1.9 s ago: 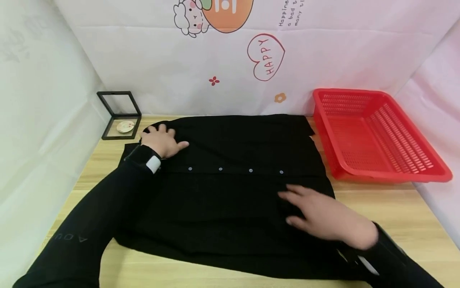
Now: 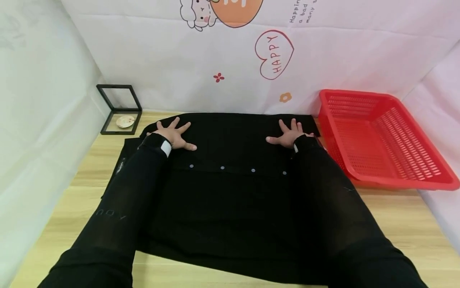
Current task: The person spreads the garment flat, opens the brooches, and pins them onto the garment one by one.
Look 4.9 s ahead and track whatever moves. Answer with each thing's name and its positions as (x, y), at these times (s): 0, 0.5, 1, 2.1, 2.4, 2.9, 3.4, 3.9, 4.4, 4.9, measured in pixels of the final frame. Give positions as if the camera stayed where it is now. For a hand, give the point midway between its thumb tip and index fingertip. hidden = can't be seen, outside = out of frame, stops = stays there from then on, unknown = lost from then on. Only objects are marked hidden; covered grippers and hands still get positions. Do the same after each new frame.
left hand: (196, 134) (183, 161) (175, 186) (116, 212) (109, 222) (107, 220) (144, 194) (151, 174) (154, 168) (134, 133)
right hand: (280, 128) (270, 153) (280, 180) (308, 224) (307, 224) (307, 224) (307, 224) (307, 224) (305, 222) (287, 181)

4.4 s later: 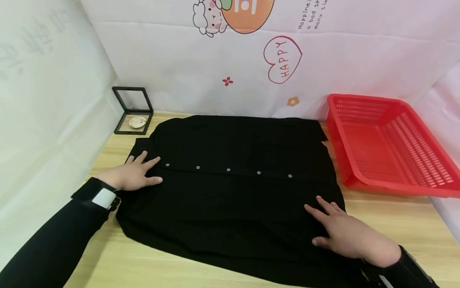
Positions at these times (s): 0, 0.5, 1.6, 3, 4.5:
round cream pin brooch: (138, 122) (138, 122) (141, 121) (221, 133) (258, 170)
left hand: (164, 168) (145, 133) (143, 123) (221, 136) (251, 169)
right hand: (311, 225) (293, 183) (285, 192) (278, 183) (266, 165)

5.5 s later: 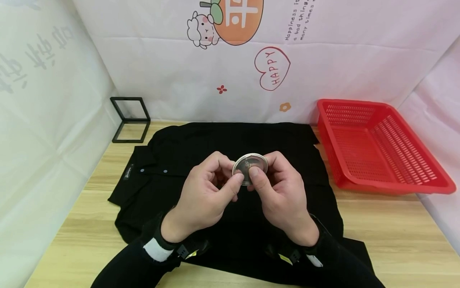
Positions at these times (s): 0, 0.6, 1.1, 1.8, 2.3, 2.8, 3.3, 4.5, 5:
round cream pin brooch: (250, 169) (243, 165) (244, 167) (243, 186) (244, 175) (226, 169) (226, 171) (208, 193) (201, 201)
left hand: (244, 177) (242, 176) (241, 176) (243, 176) (229, 170) (222, 178) (202, 178) (166, 199) (165, 199)
right hand: (255, 170) (251, 170) (256, 172) (249, 177) (258, 166) (243, 172) (240, 174) (223, 192) (215, 199)

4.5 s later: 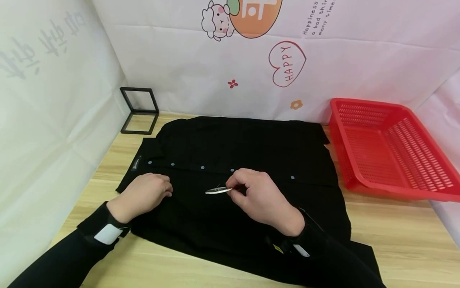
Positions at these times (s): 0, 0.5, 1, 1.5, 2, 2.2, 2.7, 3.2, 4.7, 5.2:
round cream pin brooch: (219, 190) (211, 199) (187, 203) (174, 200) (173, 196) (173, 196) (174, 193) (174, 192) (172, 203) (173, 203)
left hand: (174, 194) (174, 194) (175, 189) (174, 187) (174, 188) (174, 189) (174, 190) (173, 191) (175, 202) (175, 204)
right hand: (234, 191) (225, 197) (200, 199) (187, 200) (186, 196) (187, 195) (187, 194) (189, 194) (185, 205) (186, 206)

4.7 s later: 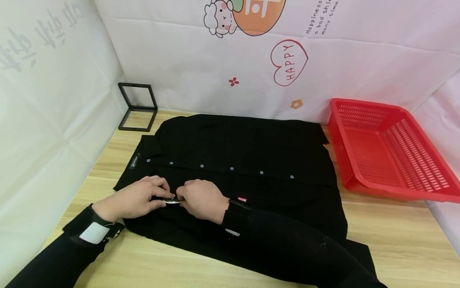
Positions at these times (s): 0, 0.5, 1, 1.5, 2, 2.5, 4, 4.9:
left hand: (175, 201) (175, 203) (173, 204) (173, 200) (173, 197) (177, 195) (177, 205) (173, 235)
right hand: (186, 204) (186, 205) (186, 206) (184, 206) (184, 203) (186, 200) (186, 201) (279, 254)

